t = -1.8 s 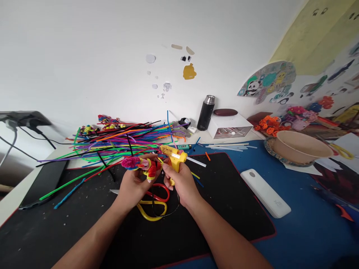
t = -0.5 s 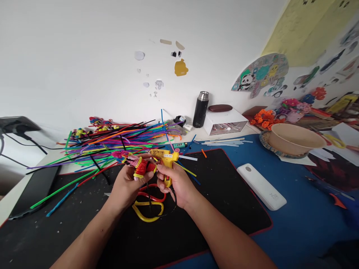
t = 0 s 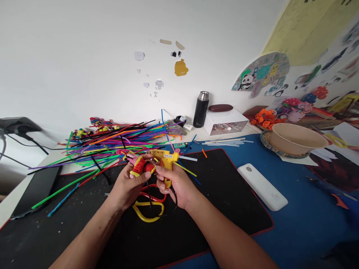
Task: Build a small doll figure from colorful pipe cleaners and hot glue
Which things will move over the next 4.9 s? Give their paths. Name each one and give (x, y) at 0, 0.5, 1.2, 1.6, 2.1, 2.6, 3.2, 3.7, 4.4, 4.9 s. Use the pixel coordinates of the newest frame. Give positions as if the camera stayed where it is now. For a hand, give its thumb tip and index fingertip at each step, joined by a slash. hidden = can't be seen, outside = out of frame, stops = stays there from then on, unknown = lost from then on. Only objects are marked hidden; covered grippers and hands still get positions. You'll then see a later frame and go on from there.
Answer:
colorful pipe cleaner doll: (138, 165) (138, 165) (133, 161) (131, 160) (128, 158) (128, 158) (122, 157) stops
yellow hot glue gun: (167, 160) (167, 161) (175, 156) (175, 154) (177, 154) (182, 154) (167, 143) (172, 143) (170, 147) (165, 147)
left hand: (151, 171)/(149, 157) (151, 171)/(149, 158) (143, 166)/(144, 154) (138, 163)/(139, 153) (138, 163)/(140, 153) (136, 163)/(138, 152) (130, 160)/(132, 151) stops
right hand: (155, 166)/(157, 167) (155, 167)/(157, 166) (164, 158)/(165, 161) (162, 160)/(164, 158) (162, 162)/(166, 157) (168, 162)/(172, 160) (150, 149)/(157, 149) (154, 153)/(161, 148) (156, 157)/(159, 153) (148, 156)/(152, 150)

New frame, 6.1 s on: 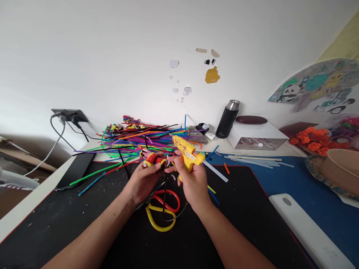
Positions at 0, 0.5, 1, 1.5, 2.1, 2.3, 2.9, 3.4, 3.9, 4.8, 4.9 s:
yellow hot glue gun: (190, 155) (188, 155) (185, 155) (185, 155) (184, 156) (184, 156) (190, 153) (183, 156) stops
left hand: (161, 163)/(162, 154) (161, 163)/(162, 155) (162, 163)/(162, 155) (162, 165)/(161, 158) (163, 165)/(161, 159) (163, 165)/(161, 159) (163, 163)/(160, 159) (164, 166)/(163, 161) (166, 169)/(168, 160) stops
right hand: (176, 156)/(173, 154) (173, 157)/(171, 154) (172, 157)/(169, 157) (172, 157)/(171, 157) (172, 157)/(170, 160) (172, 157)/(170, 160) (175, 155)/(176, 155) (168, 161)/(170, 160) (167, 164)/(169, 162) (171, 160)/(174, 158) (169, 162)/(173, 159)

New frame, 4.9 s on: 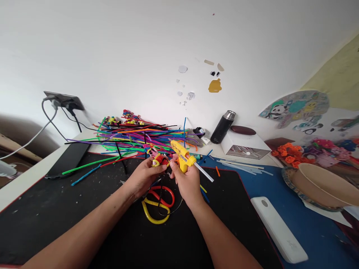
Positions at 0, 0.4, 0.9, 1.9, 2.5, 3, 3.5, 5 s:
left hand: (168, 166)/(166, 160) (170, 168)/(169, 160) (161, 154)/(169, 159) (159, 152)/(164, 156) (158, 154)/(160, 156) stops

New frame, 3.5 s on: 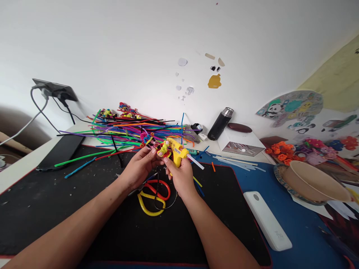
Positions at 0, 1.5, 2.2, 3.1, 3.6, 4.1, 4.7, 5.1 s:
colorful pipe cleaner doll: (160, 148) (159, 148) (158, 149) (161, 152) (158, 150) (158, 152) (162, 155) (162, 156)
yellow hot glue gun: (178, 152) (179, 151) (181, 149) (180, 150) (187, 148) (200, 165) (210, 172) (201, 176)
right hand: (163, 156)/(168, 159) (167, 154)/(168, 156) (171, 151)/(172, 151) (168, 153)/(170, 152) (179, 147)/(176, 149) (193, 166)/(190, 168) (207, 175)/(209, 173) (206, 178)/(207, 175)

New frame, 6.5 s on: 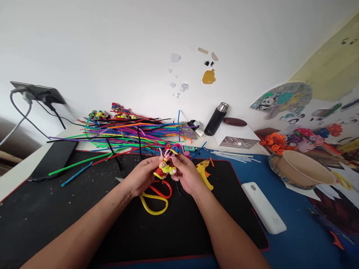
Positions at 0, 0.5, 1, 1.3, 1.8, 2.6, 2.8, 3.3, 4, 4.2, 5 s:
colorful pipe cleaner doll: (165, 165) (181, 160) (176, 162) (175, 164) (183, 156) (174, 161) (172, 161) (175, 159) (176, 159) (176, 159) (179, 157)
left hand: (165, 157)/(166, 167) (162, 157)/(168, 166) (170, 167)/(164, 175) (168, 165)/(164, 173) (140, 139)/(133, 153) (171, 166)/(166, 168) (169, 167)/(164, 168) (160, 155)/(156, 157) (174, 172)/(165, 180) (173, 171)/(165, 180) (155, 148)/(149, 161)
right hand: (172, 156)/(170, 160) (184, 150)/(175, 156) (179, 154)/(175, 158) (180, 155)/(175, 159) (186, 147)/(184, 156) (176, 152)/(176, 158) (174, 154)/(177, 160) (179, 151)/(179, 156) (179, 150)/(181, 159) (179, 150)/(181, 159) (183, 149)/(180, 155)

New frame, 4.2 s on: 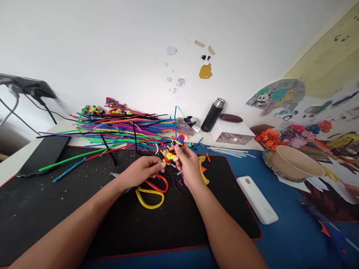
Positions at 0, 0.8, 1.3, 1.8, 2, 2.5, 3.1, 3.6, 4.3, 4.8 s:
colorful pipe cleaner doll: (172, 153) (175, 151) (183, 148) (175, 152) (174, 152) (183, 151) (188, 149) (184, 151) (171, 155) (164, 150)
left hand: (168, 165)/(161, 174) (151, 143)/(145, 155) (129, 132)/(125, 141) (171, 172)/(170, 152) (169, 168)/(166, 165) (146, 143)/(144, 153) (135, 137)/(126, 145) (155, 148)/(152, 147) (164, 162)/(165, 160) (162, 158)/(162, 154)
right hand: (175, 144)/(177, 153) (178, 143)/(176, 149) (185, 140)/(188, 148) (178, 142)/(178, 150) (176, 143)/(177, 151) (183, 144)/(185, 150) (187, 145)/(185, 146) (182, 147)/(182, 147) (173, 146)/(172, 155) (171, 148)/(170, 154)

